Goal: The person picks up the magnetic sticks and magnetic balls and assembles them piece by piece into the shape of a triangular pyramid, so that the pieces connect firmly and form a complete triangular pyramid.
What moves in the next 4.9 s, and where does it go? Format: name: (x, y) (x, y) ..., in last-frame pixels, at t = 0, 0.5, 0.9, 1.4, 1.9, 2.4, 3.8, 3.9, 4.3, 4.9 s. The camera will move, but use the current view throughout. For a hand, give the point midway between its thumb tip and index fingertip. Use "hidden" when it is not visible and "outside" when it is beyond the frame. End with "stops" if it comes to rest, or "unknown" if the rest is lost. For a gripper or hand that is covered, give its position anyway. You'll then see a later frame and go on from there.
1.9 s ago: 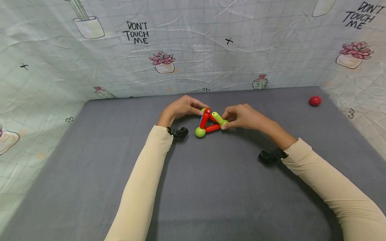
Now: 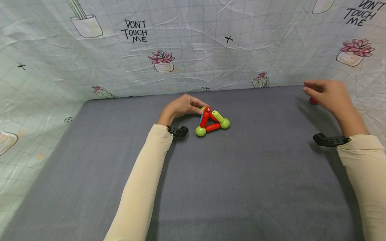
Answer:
red magnetic ball: (314, 100) (316, 99) (315, 99) (313, 100) (298, 98) (276, 101) (242, 106) (239, 106) (230, 106) (218, 105)
right hand: (304, 85) (317, 94) (318, 96) (316, 98) (298, 97) (276, 101) (243, 107) (240, 108) (229, 107) (216, 107)

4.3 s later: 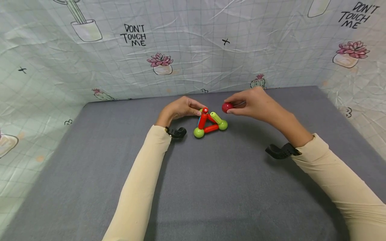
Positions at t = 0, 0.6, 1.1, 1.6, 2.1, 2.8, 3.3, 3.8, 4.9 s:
red magnetic ball: (227, 107) (216, 107) (210, 108) (209, 107) (208, 109) (207, 110) (208, 111) (210, 112) (214, 112)
left hand: (203, 112) (203, 112) (202, 111) (202, 111) (202, 111) (202, 112) (202, 112) (202, 111) (199, 124)
right hand: (227, 108) (213, 108) (208, 110) (206, 110) (205, 111) (200, 115) (203, 115) (204, 119) (225, 131)

